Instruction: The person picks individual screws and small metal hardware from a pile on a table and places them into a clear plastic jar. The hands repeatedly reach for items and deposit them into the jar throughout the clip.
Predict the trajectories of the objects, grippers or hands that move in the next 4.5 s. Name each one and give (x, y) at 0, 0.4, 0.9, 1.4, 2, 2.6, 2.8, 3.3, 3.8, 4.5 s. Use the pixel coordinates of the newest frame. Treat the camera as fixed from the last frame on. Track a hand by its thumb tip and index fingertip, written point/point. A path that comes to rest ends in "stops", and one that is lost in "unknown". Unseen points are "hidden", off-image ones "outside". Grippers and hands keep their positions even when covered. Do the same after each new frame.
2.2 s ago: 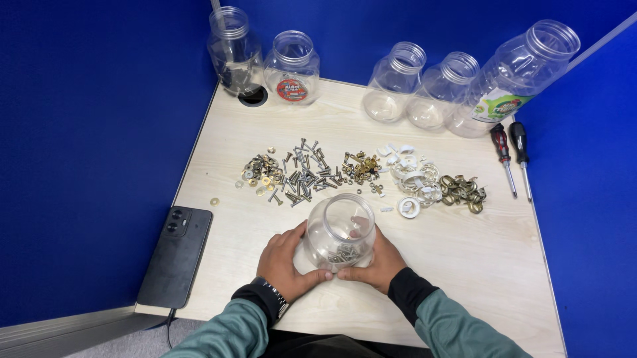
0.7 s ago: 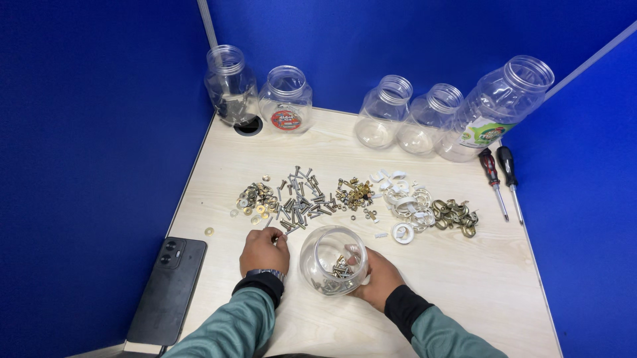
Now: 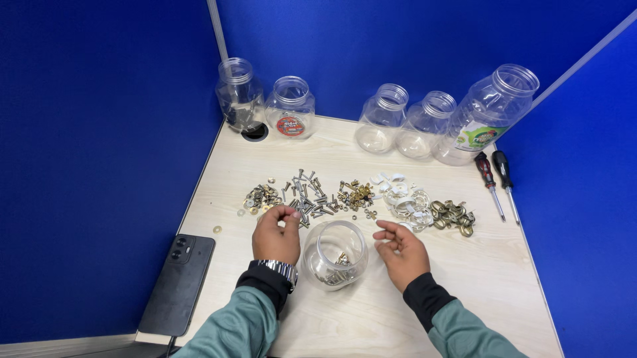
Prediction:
clear round plastic jar with screws: (335, 255) (335, 255) (335, 255) (332, 262) (345, 268) (346, 270) (348, 270) (349, 272) (341, 269) (318, 266)
small silver screw: (297, 214) (334, 211) (342, 230) (345, 254) hidden hidden hidden hidden hidden hidden
left hand: (296, 214)/(292, 214) (338, 217)/(327, 206) (331, 229)/(316, 203) (337, 298)/(312, 228) (333, 302)/(330, 238) (328, 301)/(318, 236) (329, 301)/(319, 236) (329, 302)/(321, 237) (327, 301)/(310, 234) (323, 305)/(292, 239)
right hand: (377, 245)/(377, 223) (346, 235)/(336, 204) (342, 237)/(351, 229) (343, 259)/(345, 248) (352, 313)/(361, 300) (355, 314)/(364, 304) (355, 314)/(365, 304) (356, 316)/(368, 308) (351, 316)/(347, 296) (356, 261)/(355, 241)

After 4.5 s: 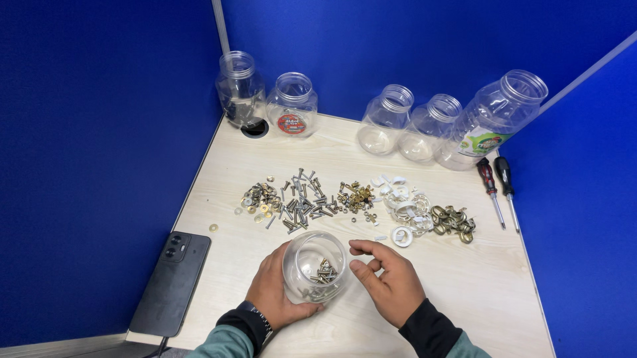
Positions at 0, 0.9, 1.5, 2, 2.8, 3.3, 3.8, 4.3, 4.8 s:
clear round plastic jar with screws: (316, 268) (324, 260) (324, 260) (324, 260) (324, 260) (324, 260) (326, 263) stops
thin silver screw: (270, 222) (271, 222) hidden hidden hidden hidden (353, 232) (370, 233) (344, 271)
left hand: (319, 307)/(290, 239) (272, 235)/(265, 228) (296, 221)/(293, 222) (315, 230)/(315, 231) (290, 261)/(300, 237) (309, 306)/(297, 231) (320, 312)/(292, 229) (320, 307)/(310, 239) (317, 302)/(302, 229)
right hand: (354, 265)/(354, 245) (353, 244)/(343, 229) (357, 223)/(343, 221) (346, 209)/(322, 216) (338, 244)/(327, 234) (343, 244)/(340, 237) (357, 238)/(357, 238) (374, 248)/(368, 238) (347, 281)/(343, 271)

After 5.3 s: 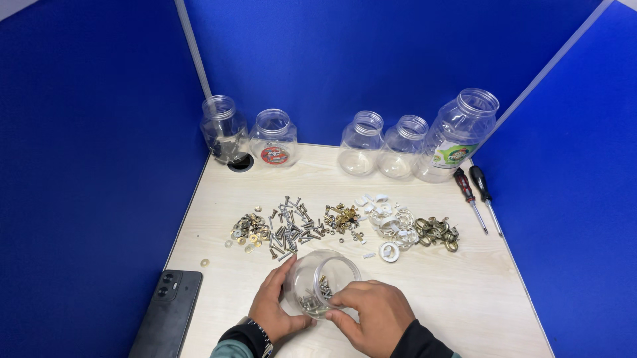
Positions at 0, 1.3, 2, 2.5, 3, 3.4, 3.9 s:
right hand: (331, 315)/(336, 306) (339, 336)/(348, 325) (340, 342)/(347, 329) (340, 346)/(347, 332) (339, 344)/(346, 331) (330, 336)/(333, 322) (326, 332)/(329, 318)

